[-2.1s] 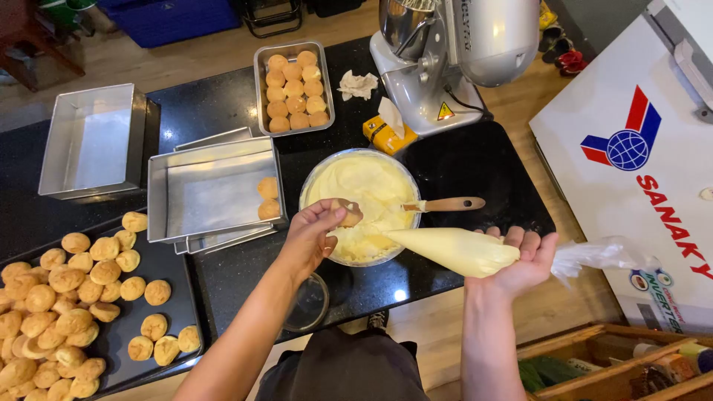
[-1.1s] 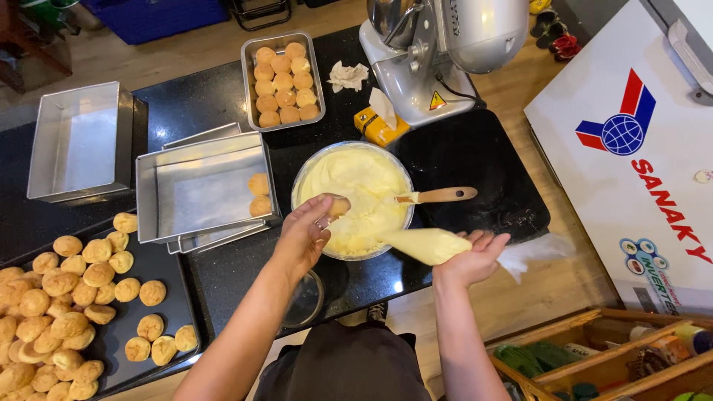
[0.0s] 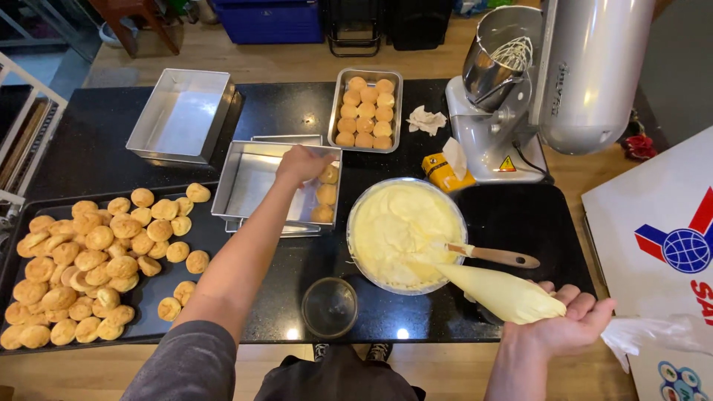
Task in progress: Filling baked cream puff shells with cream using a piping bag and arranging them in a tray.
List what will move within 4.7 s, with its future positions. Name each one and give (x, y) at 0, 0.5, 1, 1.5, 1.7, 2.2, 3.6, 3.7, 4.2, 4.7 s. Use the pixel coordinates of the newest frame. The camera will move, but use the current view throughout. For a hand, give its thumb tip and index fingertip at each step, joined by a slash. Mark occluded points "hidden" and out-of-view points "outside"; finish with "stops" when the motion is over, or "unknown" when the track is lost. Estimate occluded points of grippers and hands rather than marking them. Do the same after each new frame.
cream-filled piping bag: (515, 299) (511, 282) (489, 273) (454, 255) (454, 250) (504, 314) (457, 260) (459, 262) (455, 256) (382, 224)
left hand: (337, 157)/(322, 174) (262, 132)/(336, 133) (332, 203)/(386, 183) (391, 232)/(416, 197) (385, 235)/(415, 202) (255, 204)/(335, 179) (350, 266)/(337, 266) (359, 266)/(343, 267) (323, 270)/(317, 264) (412, 211)/(421, 183)
right hand: (613, 301)/(570, 322) (598, 282)/(565, 301) (584, 265)/(546, 292) (544, 241)/(498, 264) (539, 241)/(494, 260) (584, 338)/(559, 339) (499, 226)/(494, 251) (500, 230)/(498, 254) (486, 229)/(484, 246) (395, 200)/(379, 214)

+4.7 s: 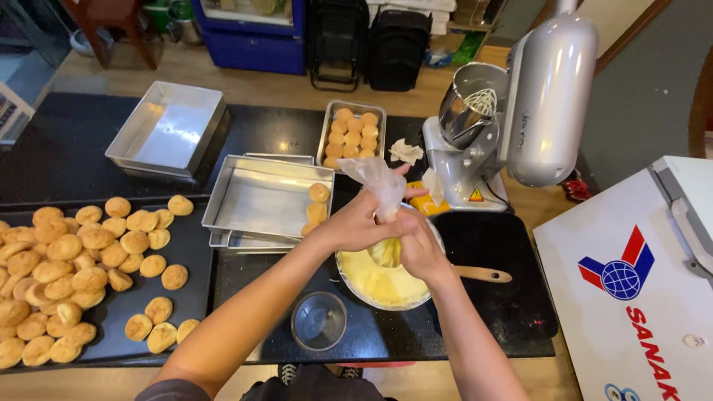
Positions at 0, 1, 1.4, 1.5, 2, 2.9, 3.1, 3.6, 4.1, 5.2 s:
cream-filled piping bag: (385, 236) (414, 239) (447, 196) (452, 202) (453, 273) (475, 305) (457, 278) (440, 257) (453, 256) (451, 249)
golden cream puff: (153, 265) (153, 265) (153, 265) (153, 265) (153, 263) (152, 260) (198, 243) (354, 239) (366, 237) (372, 232)
left hand: (417, 223)/(422, 201) (441, 183)/(462, 167) (455, 198)/(478, 211) (455, 213)/(461, 246) (175, 268)/(175, 261) (154, 258)/(149, 262) (205, 250)/(197, 249) (345, 243)/(347, 223) (370, 256)/(359, 221) (378, 247)/(368, 218)
right hand: (396, 216)/(380, 229) (426, 208)/(425, 204) (444, 208)/(447, 215) (451, 212)/(455, 221) (509, 269)/(466, 258) (543, 312)/(508, 324) (516, 272)/(485, 290) (508, 241)/(473, 253) (522, 237)/(492, 264) (509, 226)/(491, 254)

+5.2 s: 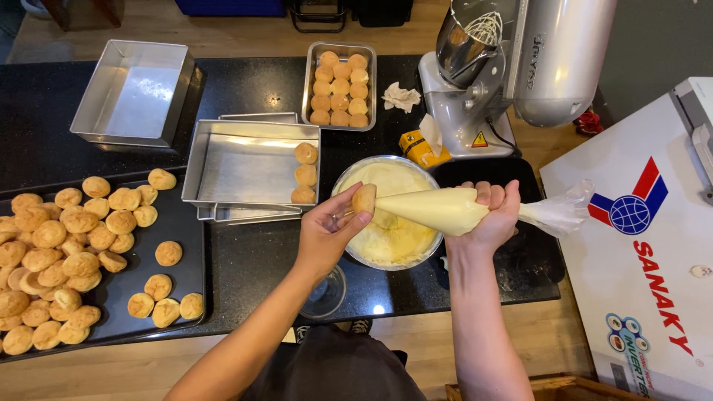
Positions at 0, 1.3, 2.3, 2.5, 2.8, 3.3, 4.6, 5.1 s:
cream-filled piping bag: (452, 211) (452, 213) (466, 230) (472, 238) (493, 254) (499, 258) hidden hidden
golden cream puff: (363, 199) (368, 201) (389, 210) (392, 217) (394, 226) (390, 273) (272, 192) (272, 192)
left hand: (370, 216)/(358, 184) (373, 218)/(360, 185) (390, 225)/(382, 195) (397, 230)/(389, 205) (398, 241)/(394, 214) (390, 289)/(402, 269) (141, 300)/(127, 296) (135, 300)/(122, 302)
right hand: (517, 180)/(496, 214) (505, 186)/(494, 215) (523, 219)/(507, 241) (531, 228)/(514, 253) (564, 248)/(538, 272) (573, 253)/(546, 275) unknown

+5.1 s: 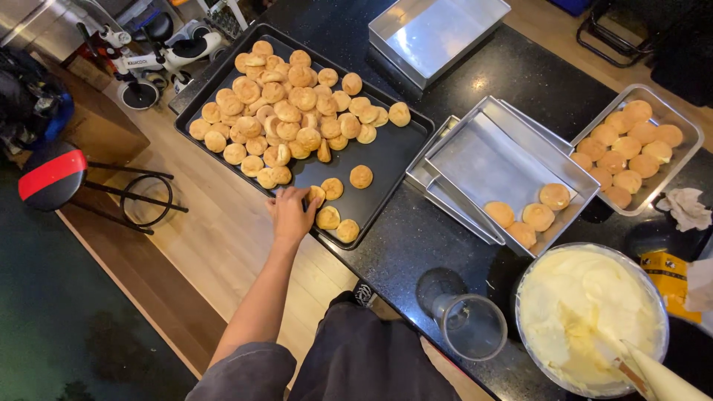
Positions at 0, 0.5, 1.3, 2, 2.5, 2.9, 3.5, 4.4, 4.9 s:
golden cream puff: (315, 196) (329, 187) (621, 349) (632, 353) (637, 358) stops
left hand: (319, 201)/(310, 193) (324, 190)/(320, 191) (623, 348)/(623, 340) (645, 356)/(631, 340) (649, 359)/(635, 340) (649, 359)/(634, 341) (654, 363)/(638, 345) (642, 393)/(639, 336) (641, 398)/(644, 341)

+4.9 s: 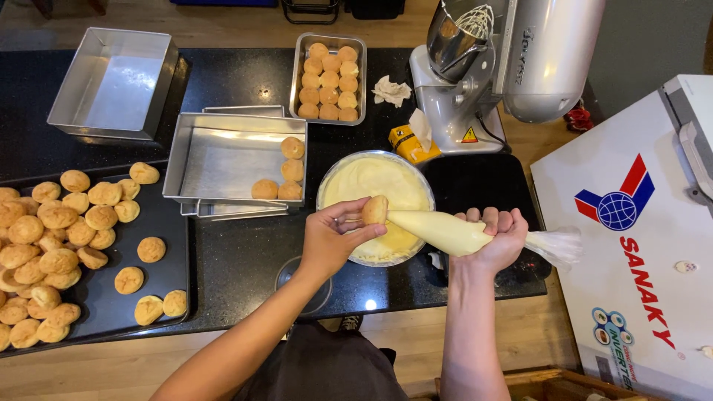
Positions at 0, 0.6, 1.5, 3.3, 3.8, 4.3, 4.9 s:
cream-filled piping bag: (455, 233) (455, 231) (488, 257) hidden hidden (501, 230) (422, 216)
golden cream puff: (374, 211) (380, 213) (386, 250) (267, 169) stops
golden cream puff: (100, 217) (100, 217) (100, 217) (100, 217) (100, 217) (133, 211) (299, 201)
left hand: (385, 230)/(368, 195) (378, 214)/(374, 203) (377, 265)/(396, 236) (203, 181)/(190, 172) (124, 218)/(116, 206) (140, 210)/(138, 203) (286, 208)/(283, 185)
right hand: (514, 206)/(501, 235) (518, 215)/(503, 240) (565, 255)/(540, 279) unknown

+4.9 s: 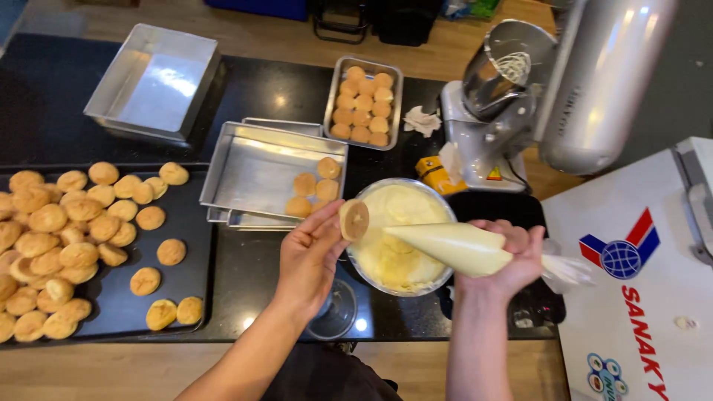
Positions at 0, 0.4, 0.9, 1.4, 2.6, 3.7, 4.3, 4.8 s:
cream-filled piping bag: (468, 247) (479, 254) (480, 259) (480, 262) (478, 263) (497, 286) (525, 325) (523, 317)
golden cream puff: (354, 219) (390, 232) (398, 238) (399, 240) (403, 243) (410, 247) (414, 291) (355, 214)
left hand: (341, 226)/(337, 202) (383, 238)/(378, 212) (400, 259)/(391, 220) (404, 262)/(393, 220) (412, 266)/(401, 225) (418, 268)/(412, 234) (409, 305)/(421, 289) (360, 221)/(361, 204)
right hand: (545, 233)/(510, 254) (565, 240)/(530, 271) (577, 236)/(541, 273) (576, 236)/(542, 274) (567, 239)/(540, 276) (580, 282)/(550, 307) (606, 341)/(573, 356) (602, 326)/(574, 338)

